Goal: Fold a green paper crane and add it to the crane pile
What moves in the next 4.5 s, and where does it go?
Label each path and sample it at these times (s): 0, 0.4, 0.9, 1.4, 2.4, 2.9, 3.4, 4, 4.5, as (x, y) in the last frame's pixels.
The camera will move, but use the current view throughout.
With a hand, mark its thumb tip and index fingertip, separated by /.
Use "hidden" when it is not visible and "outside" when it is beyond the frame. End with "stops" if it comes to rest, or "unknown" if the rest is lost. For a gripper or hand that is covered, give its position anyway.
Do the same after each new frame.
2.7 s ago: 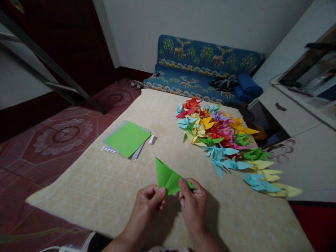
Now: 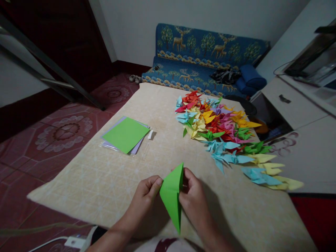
folded green origami paper: (173, 193) (177, 193) (179, 193) (176, 197) (175, 184) (176, 186) (174, 195) (174, 194) (172, 184)
left hand: (165, 181)/(160, 194) (167, 185)/(169, 186) (171, 197)/(176, 196) (166, 197)/(170, 197) (170, 194)/(167, 200) (168, 194)/(170, 196) (165, 194)/(166, 196) (164, 194)/(167, 196) (169, 193)/(168, 197)
right hand: (171, 187)/(172, 177) (175, 187)/(175, 179) (180, 192)/(175, 178) (181, 190)/(177, 176) (181, 181)/(178, 170) (179, 203)/(173, 195) (182, 198)/(169, 196) (179, 198)/(168, 192) (174, 191)/(171, 195)

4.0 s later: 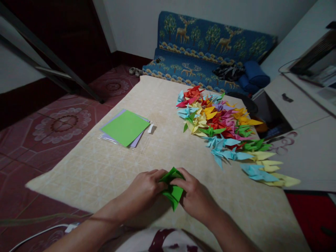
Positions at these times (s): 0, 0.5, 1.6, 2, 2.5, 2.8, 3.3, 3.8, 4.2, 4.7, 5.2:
folded green origami paper: (173, 188) (172, 177) (171, 191) (170, 192) (162, 163) (166, 165) (173, 170) (170, 177) (164, 186) (164, 188) (166, 186)
left hand: (163, 186)/(166, 189) (168, 186)/(167, 189) (172, 178)/(172, 186) (174, 187)/(172, 190) (162, 167)/(166, 166) (161, 166)/(163, 167) (165, 175)/(163, 171) (165, 179)/(164, 172) (167, 182)/(168, 185) (165, 186)/(169, 191) (165, 190)/(172, 186)
right hand: (178, 191)/(167, 185) (173, 184)/(170, 188) (171, 179)/(174, 175) (171, 174)/(175, 163) (165, 177)/(171, 170) (168, 173)/(170, 175) (176, 173)/(175, 174) (172, 182)/(172, 187) (166, 190)/(169, 192) (180, 187)/(181, 190) (180, 184)/(182, 189)

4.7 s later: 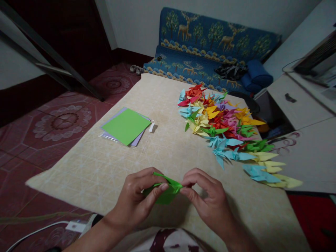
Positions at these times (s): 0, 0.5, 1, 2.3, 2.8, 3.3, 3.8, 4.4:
folded green origami paper: (165, 188) (167, 186) (167, 190) (174, 173) (177, 171) (177, 184) (176, 191) (181, 182)
left hand: (167, 186)/(171, 191) (166, 190)/(174, 187) (166, 186)/(172, 187) (166, 175)/(161, 156) (174, 178)/(172, 182) (173, 182)/(166, 187) (167, 172)/(156, 188) (177, 187)/(168, 203)
right hand: (182, 188)/(183, 190) (182, 185)/(184, 189) (182, 187)/(185, 194) (180, 173)/(180, 182) (173, 180)/(173, 177) (178, 178)/(177, 177) (178, 177)/(175, 184) (187, 172)/(184, 180)

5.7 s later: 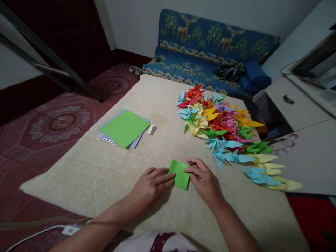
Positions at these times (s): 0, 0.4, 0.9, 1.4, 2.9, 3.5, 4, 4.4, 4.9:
left hand: (166, 188)/(176, 182) (168, 187)/(175, 183) (171, 181)/(174, 182) (171, 178)/(173, 181) (170, 177)/(172, 180) (172, 180)/(172, 181) (174, 181)/(171, 180) (173, 180)/(172, 181) (170, 176)/(172, 179)
right hand: (193, 173)/(184, 173) (190, 187)/(180, 187) (187, 181)/(185, 184) (186, 177)/(185, 180) (188, 174)/(185, 177) (192, 186)/(186, 179) (191, 185)/(186, 180) (187, 179)/(184, 181) (185, 174)/(186, 178)

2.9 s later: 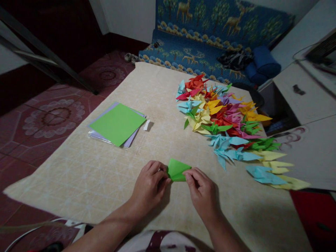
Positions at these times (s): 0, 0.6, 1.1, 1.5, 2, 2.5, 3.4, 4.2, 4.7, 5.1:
folded green origami paper: (178, 171) (179, 174) (179, 173) (178, 173) (178, 174) (177, 174) (178, 174) (178, 182) (152, 185) (165, 188)
left hand: (168, 178)/(170, 181) (170, 181)/(170, 182) (173, 183)/(169, 182) (171, 181)/(170, 182) (169, 177)/(170, 180) (168, 178)/(174, 177) (165, 179)/(173, 180) (166, 177)/(167, 173) (165, 168)/(165, 167) (178, 177)/(183, 171)
right hand: (188, 175)/(184, 177) (192, 188)/(186, 180) (190, 186)/(185, 181) (186, 180)/(183, 181) (184, 173)/(185, 178) (184, 173)/(186, 176) (187, 172)/(188, 166) (180, 184)/(182, 184) (187, 186)/(189, 192) (179, 183)/(184, 168)

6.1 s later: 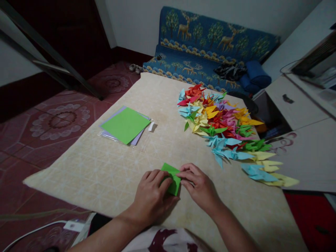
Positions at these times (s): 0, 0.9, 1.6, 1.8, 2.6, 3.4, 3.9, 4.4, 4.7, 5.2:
folded green origami paper: (171, 178) (171, 178) (170, 178) (171, 179) (170, 179) (171, 179) (170, 182) (170, 173) (176, 143) (177, 140)
left hand: (176, 197)/(174, 185) (168, 184)/(171, 184) (167, 182)/(166, 189) (167, 183)/(165, 189) (165, 183)/(164, 188) (165, 181)/(168, 183) (163, 181)/(166, 183) (160, 173)/(163, 171) (168, 146)/(166, 141) (178, 144)/(177, 149)
right hand: (184, 179)/(175, 175) (181, 174)/(178, 176) (181, 174)/(180, 176) (181, 174)/(181, 177) (181, 174)/(180, 175) (181, 173)/(180, 170) (180, 178)/(179, 173) (175, 171)/(181, 181) (180, 148)/(179, 157) (179, 147)/(178, 157)

